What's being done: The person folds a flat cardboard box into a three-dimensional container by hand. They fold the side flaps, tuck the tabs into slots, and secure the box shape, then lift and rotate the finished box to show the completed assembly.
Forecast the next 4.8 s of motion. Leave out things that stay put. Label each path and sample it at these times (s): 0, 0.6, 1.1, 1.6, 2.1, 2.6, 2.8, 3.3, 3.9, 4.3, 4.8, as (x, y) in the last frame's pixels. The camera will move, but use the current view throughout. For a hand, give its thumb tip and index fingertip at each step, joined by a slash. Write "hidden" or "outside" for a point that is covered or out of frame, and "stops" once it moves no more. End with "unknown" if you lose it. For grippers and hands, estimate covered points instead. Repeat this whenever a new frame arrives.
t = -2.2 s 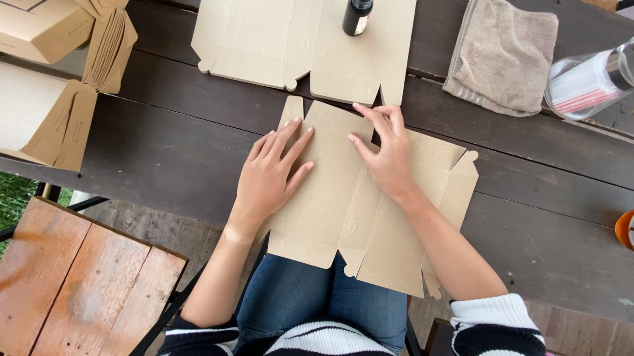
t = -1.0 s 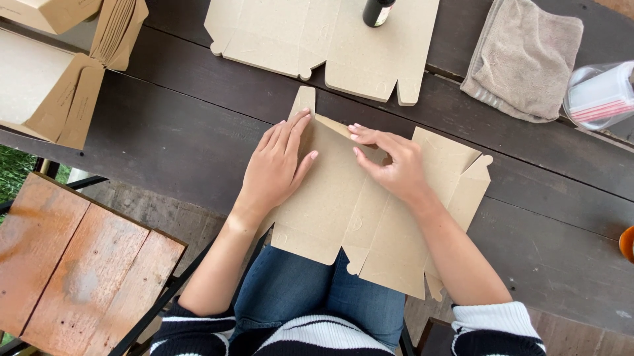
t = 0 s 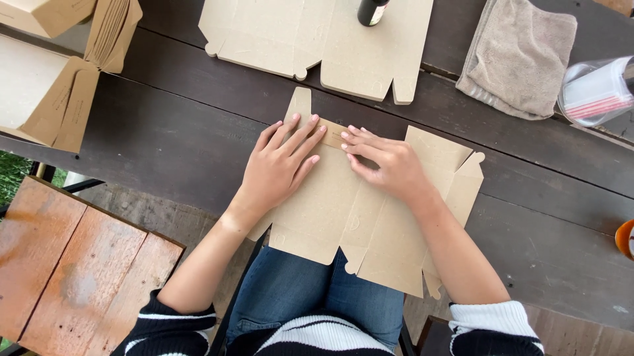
left hand: (319, 158)/(326, 132) (337, 167)/(334, 136) (346, 161)/(346, 132) (345, 163)/(348, 134) (353, 165)/(354, 134) (355, 166)/(356, 133) (355, 166)/(359, 134) (358, 166)/(342, 127) (354, 167)/(358, 129) (355, 166)/(362, 133) (356, 164)/(352, 126)
right hand: (347, 153)/(344, 153) (349, 155)/(346, 154) (350, 155)/(354, 154) (349, 156)/(352, 155) (358, 149)/(358, 149) (356, 148)/(361, 148) (357, 150)/(362, 148) (360, 150)/(365, 151) (360, 145)/(363, 140) stops

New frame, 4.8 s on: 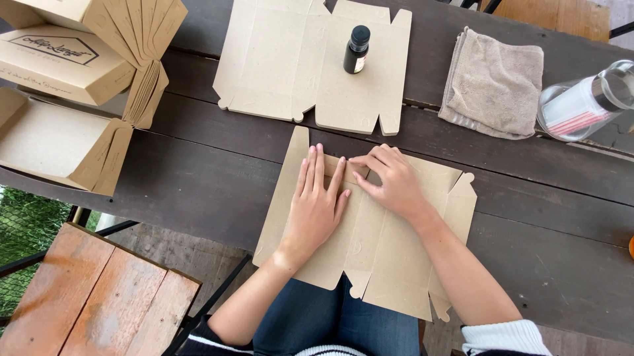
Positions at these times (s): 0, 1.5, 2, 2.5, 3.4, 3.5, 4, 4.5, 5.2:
left hand: (351, 191)/(344, 158) (338, 192)/(326, 171) (339, 191)/(327, 170) (340, 194)/(341, 169) (339, 198)/(339, 177) (340, 198)/(341, 177) (339, 195)/(341, 173) (338, 197)/(343, 173) (320, 208)/(303, 169)
right hand: (355, 171)/(355, 165) (344, 179)/(329, 160) (367, 186)/(351, 169) (382, 189)/(366, 172) (337, 167)/(309, 153) (339, 169)/(315, 154) (372, 181)/(348, 165) (380, 191)/(367, 173) (354, 156)/(366, 150)

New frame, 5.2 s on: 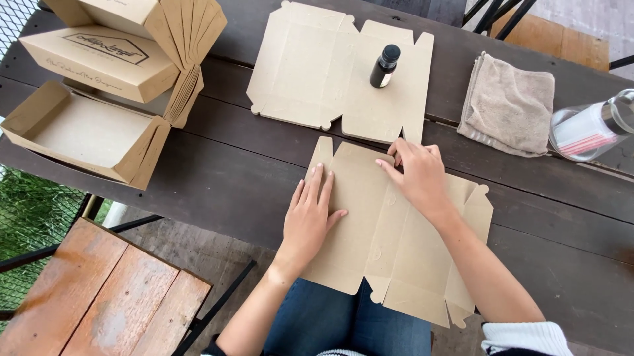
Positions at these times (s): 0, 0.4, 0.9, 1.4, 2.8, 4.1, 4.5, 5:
left hand: (346, 211)/(332, 173) (347, 211)/(332, 174) (347, 210)/(332, 174) (349, 208)/(333, 174) (347, 210)/(319, 176) (321, 189)/(321, 165) (324, 186)/(322, 163) (327, 179)/(322, 163)
right hand: (379, 164)/(392, 158) (350, 175)/(344, 159) (332, 162)/(329, 134) (330, 163)/(326, 140) (329, 171)/(320, 164) (333, 164)/(329, 164) stops

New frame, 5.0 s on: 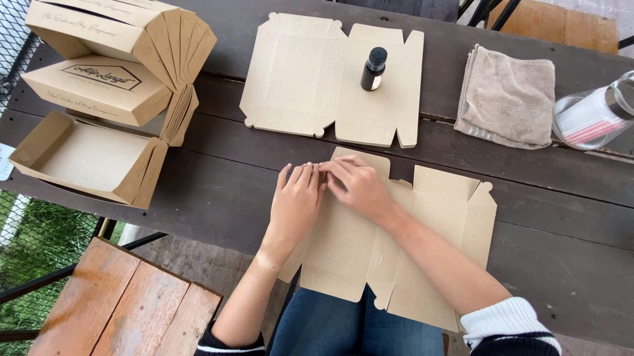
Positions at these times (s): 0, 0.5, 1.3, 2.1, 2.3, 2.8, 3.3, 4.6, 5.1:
brown die-cut cardboard box: (386, 237) (385, 237) (384, 238) (386, 237) (384, 237) (384, 237) (389, 240) (394, 241) (367, 239)
left hand: (324, 187)/(317, 170) (313, 176)/(314, 169) (316, 176)/(306, 163) (317, 176)/(306, 161) (316, 177)/(305, 161) (316, 174)/(306, 160) (318, 181)/(315, 170) (323, 226)/(316, 199) (286, 209)/(292, 189)
right hand: (327, 172)/(321, 172) (320, 175)/(320, 171) (317, 181)/(311, 168) (329, 173)/(324, 174) (334, 170)/(329, 175) (329, 172)/(324, 165) (332, 166)/(324, 166) (343, 164)/(336, 153) (375, 168)/(369, 139)

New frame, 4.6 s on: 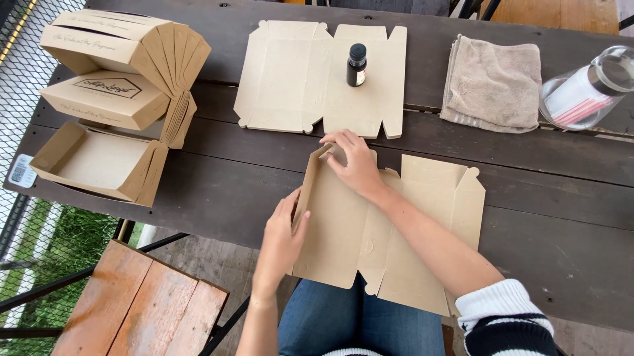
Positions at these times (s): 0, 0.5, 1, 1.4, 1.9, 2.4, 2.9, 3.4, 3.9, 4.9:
brown die-cut cardboard box: (378, 225) (345, 220) (355, 174) (346, 167) (351, 171) (350, 186) (351, 161) (357, 158) (344, 135) (346, 188)
left hand: (306, 211)/(301, 187) (267, 194)/(270, 174) (310, 128)/(303, 107) (299, 131)/(295, 117) (314, 144)/(310, 139) (314, 161)/(320, 148) (297, 146)/(299, 150) (297, 158)/(298, 141) (290, 147)/(284, 130) (311, 158)/(314, 144)
right hand: (329, 156)/(322, 145) (352, 154)/(346, 127) (418, 131)/(424, 111) (394, 159)/(398, 137) (396, 155)/(396, 148) (395, 165)/(389, 153) (398, 158)/(402, 135) (419, 150)/(417, 131) (391, 161)/(392, 134) (395, 162)/(393, 148)

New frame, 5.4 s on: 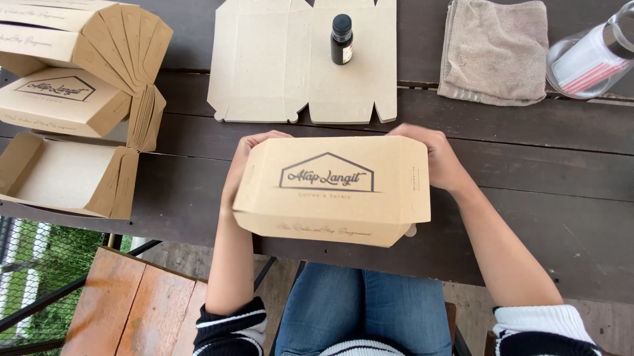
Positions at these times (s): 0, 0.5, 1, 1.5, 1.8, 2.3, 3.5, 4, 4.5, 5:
brown die-cut cardboard box: (332, 183) (336, 135) (320, 103) (305, 132) (307, 137) (311, 135) (370, 186) (386, 189) (372, 156) (345, 160)
left hand: (290, 166)/(292, 153) (280, 132)/(280, 123) (256, 132)/(253, 121) (271, 185)/(270, 177) (270, 189)/(261, 180) (295, 194)/(302, 187) (414, 227)/(408, 210) (381, 67)/(386, 93) (372, 46)/(357, 67) (372, 59)/(364, 72)
right hand: (384, 159)/(382, 145) (398, 149)/(405, 99) (421, 144)/(404, 105) (395, 186)/(383, 143) (380, 187)/(371, 141) (369, 208)/(365, 156) (431, 137)/(438, 101) (443, 144)/(437, 91) (431, 115)/(427, 109) (370, 130)/(394, 127)

